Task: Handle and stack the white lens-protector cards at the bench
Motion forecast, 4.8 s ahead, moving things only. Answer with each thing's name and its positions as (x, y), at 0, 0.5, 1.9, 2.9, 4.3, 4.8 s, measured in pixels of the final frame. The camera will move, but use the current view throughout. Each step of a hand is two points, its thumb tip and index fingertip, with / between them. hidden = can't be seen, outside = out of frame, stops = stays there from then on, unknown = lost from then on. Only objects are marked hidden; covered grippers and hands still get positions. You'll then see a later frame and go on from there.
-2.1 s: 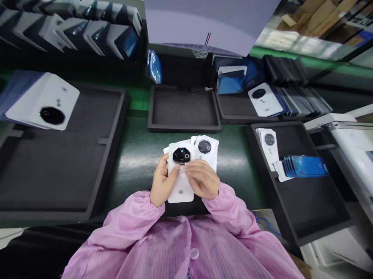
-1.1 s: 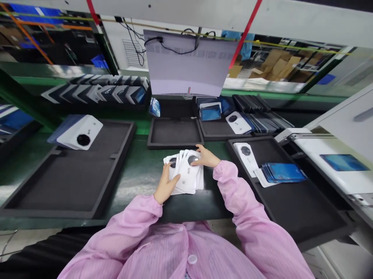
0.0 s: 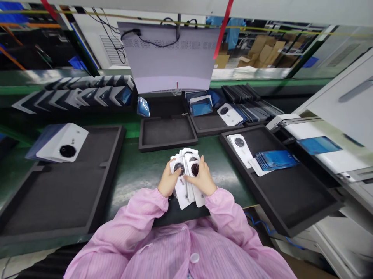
stack of white and blue phone back covers: (187, 177) (186, 171) (195, 168) (202, 160) (192, 172) (151, 137)
left hand: (182, 168)/(178, 159) (182, 163)/(177, 152) (189, 154)/(188, 158) (200, 191)/(193, 150) unknown
right hand: (185, 177)/(202, 156) (184, 170)/(198, 153) (192, 162)/(203, 148) (188, 179)/(207, 145) (183, 183)/(203, 152) (140, 154)/(154, 127)

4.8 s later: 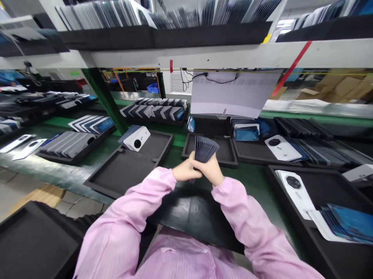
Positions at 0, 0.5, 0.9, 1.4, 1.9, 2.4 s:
stack of white and blue phone back covers: (205, 150) (153, 134) (152, 131) (145, 136) stops
right hand: (190, 160)/(204, 143) (148, 135)/(151, 133) (149, 129)/(150, 130) (146, 128)/(145, 130) (142, 133)/(153, 134) (135, 143)/(151, 134)

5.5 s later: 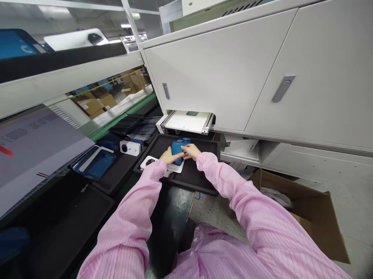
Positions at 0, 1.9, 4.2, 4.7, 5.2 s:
stack of white and blue phone back covers: (180, 149) (139, 208) (112, 257) (112, 246) (95, 251)
left hand: (182, 153)/(169, 146) (156, 212)/(119, 200) (108, 256)/(113, 226) (138, 241)/(111, 228) (113, 241)/(105, 227)
right hand: (181, 146)/(181, 147) (142, 216)/(139, 206) (130, 251)/(93, 252) (108, 278)/(86, 259) (111, 214)/(121, 209)

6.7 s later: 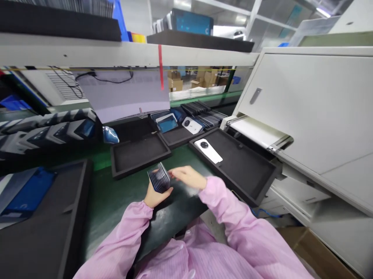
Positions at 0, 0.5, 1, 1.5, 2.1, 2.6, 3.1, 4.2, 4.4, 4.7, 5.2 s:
stack of white and blue phone back covers: hidden (158, 179) (158, 180) (157, 179) (166, 179) (167, 176) (163, 177) (162, 172) (162, 171) (161, 183) (155, 186)
small stack of white phone back covers: (208, 150) (207, 150) (205, 147) (161, 166) (174, 170) hidden hidden hidden hidden hidden hidden
right hand: (175, 167)/(171, 170) (205, 155)/(211, 152) (204, 148)/(209, 145) (164, 180)/(169, 177) (172, 200)/(162, 168) unknown

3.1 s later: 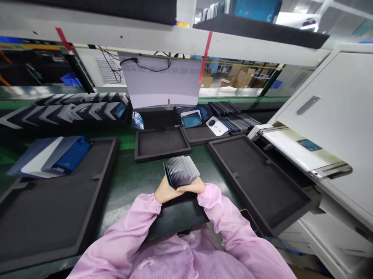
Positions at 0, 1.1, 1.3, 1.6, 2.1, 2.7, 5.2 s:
stack of white and blue phone back covers: (181, 172) (180, 167) (180, 166) (177, 178) (173, 179) (176, 178) (179, 182)
right hand: (177, 190)/(176, 166) (173, 187)/(180, 164) (175, 183)/(182, 161) (181, 178)/(178, 166) (180, 169)/(178, 150) (186, 165)/(184, 151) (195, 178)/(183, 156)

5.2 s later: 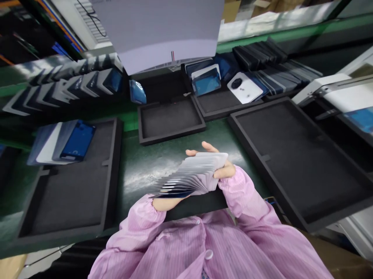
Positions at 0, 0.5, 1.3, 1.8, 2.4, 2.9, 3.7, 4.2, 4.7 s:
stack of white and blue phone back covers: (191, 177) (182, 170) (185, 167) (183, 161) (186, 169) (181, 165) (183, 165) (183, 162) (183, 162)
left hand: (186, 193)/(185, 180) (181, 185)/(186, 181) (184, 178)/(187, 165) unknown
right hand: (213, 176)/(196, 143) (198, 166)/(200, 139) (195, 155)/(198, 139) (181, 167)/(184, 147) (188, 162)/(185, 156) (188, 158)/(188, 152) (191, 167)/(194, 153) (191, 159)/(193, 151) (194, 156)/(195, 150)

